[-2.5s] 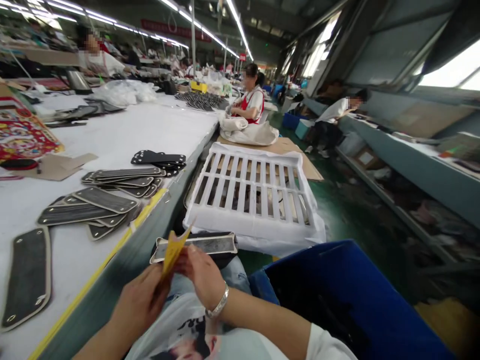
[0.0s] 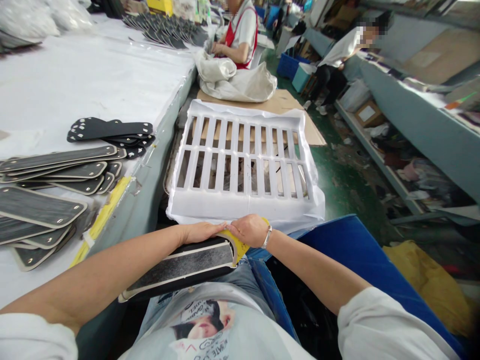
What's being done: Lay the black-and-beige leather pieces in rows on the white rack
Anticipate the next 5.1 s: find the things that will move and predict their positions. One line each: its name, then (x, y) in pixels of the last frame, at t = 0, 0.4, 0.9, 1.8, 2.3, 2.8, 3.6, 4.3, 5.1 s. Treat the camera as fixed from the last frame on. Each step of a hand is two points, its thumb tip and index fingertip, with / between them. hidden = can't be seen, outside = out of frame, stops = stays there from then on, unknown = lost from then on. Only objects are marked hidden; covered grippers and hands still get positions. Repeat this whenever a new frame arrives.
yellow forked plastic tool: (241, 241) (246, 248) (243, 239) (250, 236) (253, 244) (280, 218) (244, 234) (252, 236) (236, 263)
black leather bag with beige-edged base: (184, 266) (184, 267) (184, 262) (194, 264) (198, 265) (198, 259) (192, 260) (187, 267) (177, 264)
left hand: (226, 223)/(224, 240) (228, 226)/(227, 241) (226, 220)/(226, 238) (233, 235)/(231, 246) (238, 235)/(235, 246) (230, 236)/(236, 237) (227, 239)/(235, 238) (228, 251)/(230, 235) (228, 265)/(224, 231)
right hand: (227, 227)/(236, 232) (227, 234)/(235, 238) (231, 226)/(241, 229) (231, 230)/(240, 228) (238, 233)/(246, 236) (285, 198)/(259, 213) (232, 240)/(230, 229) (238, 238)/(238, 225) (228, 239)/(226, 251)

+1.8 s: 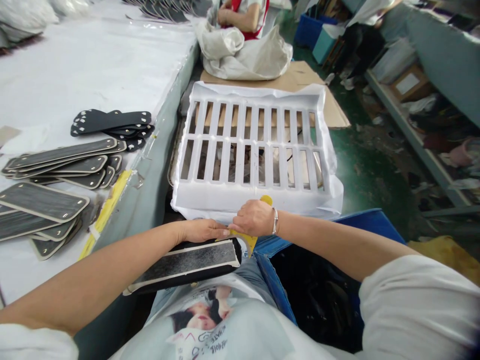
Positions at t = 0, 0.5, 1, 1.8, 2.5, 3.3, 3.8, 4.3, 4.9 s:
yellow forked plastic tool: (251, 233) (254, 242) (285, 215) (245, 231) (253, 234) (237, 258) (237, 249) (236, 241) (258, 266)
black leather bag with beige-edged base: (187, 263) (190, 263) (192, 258) (187, 257) (183, 263) (175, 257) (175, 260) (176, 255) (171, 261)
left hand: (231, 233)/(230, 242) (237, 233)/(234, 243) (227, 234)/(236, 233) (225, 236)/(234, 235) (224, 250)/(229, 231) (227, 262)/(223, 227) (229, 262)/(225, 227) (228, 258)/(224, 226) (224, 259)/(224, 228)
right hand: (230, 227)/(241, 224) (237, 230)/(247, 233) (292, 193)/(261, 209) (231, 238)/(229, 225) (236, 236)/(238, 221) (229, 234)/(227, 247) unknown

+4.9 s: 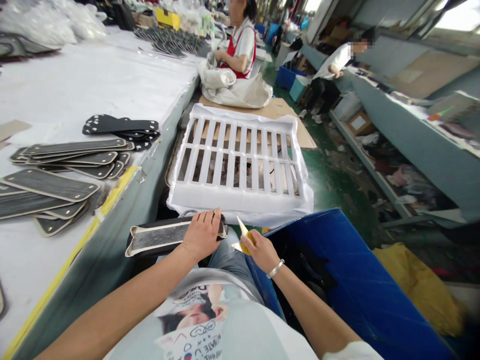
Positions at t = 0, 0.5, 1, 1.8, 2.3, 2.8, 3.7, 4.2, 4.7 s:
yellow forked plastic tool: (247, 240) (239, 231) (233, 224) (230, 237) (227, 235) (226, 233) (253, 218) (240, 213) (229, 209)
left hand: (219, 236)/(220, 210) (222, 237)/(220, 211) (224, 236)/(220, 211) (219, 232)/(224, 208) (217, 258)/(222, 213) (215, 242)/(218, 210) (214, 244)/(216, 216) (215, 243)/(218, 218) (216, 242)/(219, 220)

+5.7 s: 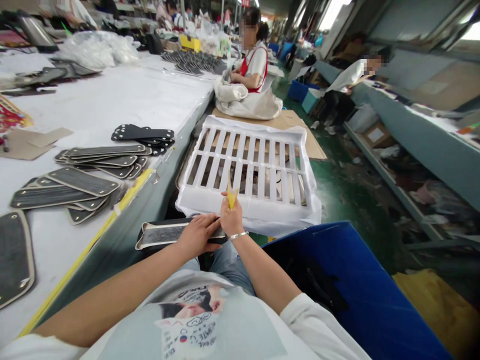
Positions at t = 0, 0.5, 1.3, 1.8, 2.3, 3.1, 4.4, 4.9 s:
yellow forked plastic tool: (231, 200) (237, 198) (243, 217) (238, 220) (247, 230) hidden (155, 216) (157, 215)
left hand: (219, 246)/(222, 223) (217, 245)/(220, 221) (216, 243)/(219, 219) (215, 244)/(218, 220) (218, 243)/(222, 221) (164, 234)/(157, 211) (117, 226)/(148, 219) (133, 230)/(145, 227)
right hand: (223, 199)/(223, 196) (230, 190)/(229, 190) (234, 208)/(235, 207) (228, 211)/(229, 210) (239, 223)/(240, 223) unknown

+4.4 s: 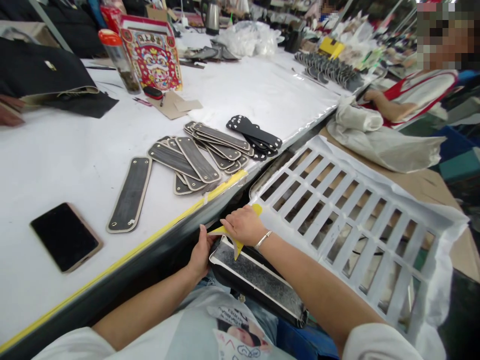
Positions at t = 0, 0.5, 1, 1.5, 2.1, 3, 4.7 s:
yellow forked plastic tool: (238, 235) (241, 236) (249, 253) (288, 294) outside (223, 311) (210, 265)
left hand: (205, 225)/(227, 230) (214, 236)/(221, 237) (221, 233)/(231, 231) (226, 238)/(230, 237) (228, 242)/(225, 243) (219, 259)/(221, 246) (219, 249)/(225, 241)
right hand: (221, 221)/(230, 226) (221, 229)/(230, 230) (235, 235)/(242, 241) (287, 264)/(288, 279) (261, 350)/(259, 350) (213, 290)/(206, 302) (215, 249)/(200, 257)

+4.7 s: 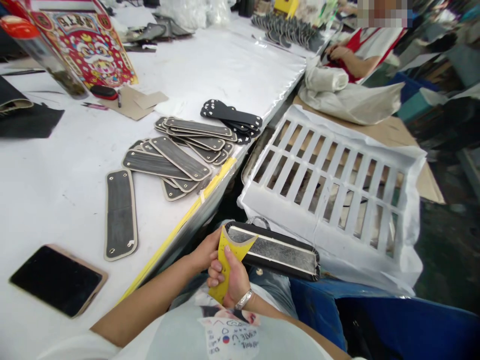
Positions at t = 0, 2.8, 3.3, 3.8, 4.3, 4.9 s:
yellow forked plastic tool: (227, 260) (232, 216) (231, 220) (233, 222) (241, 205) (247, 204)
left hand: (231, 242)/(233, 232) (222, 242)/(226, 228) (219, 256)/(223, 228) (222, 247)/(227, 231) (225, 233)/(230, 223) (226, 230)/(231, 223)
right hand: (227, 244)/(215, 255) (219, 210)/(217, 214) (220, 217)/(217, 221) (222, 215)/(220, 220) (227, 198)/(226, 204) (240, 196)/(237, 201)

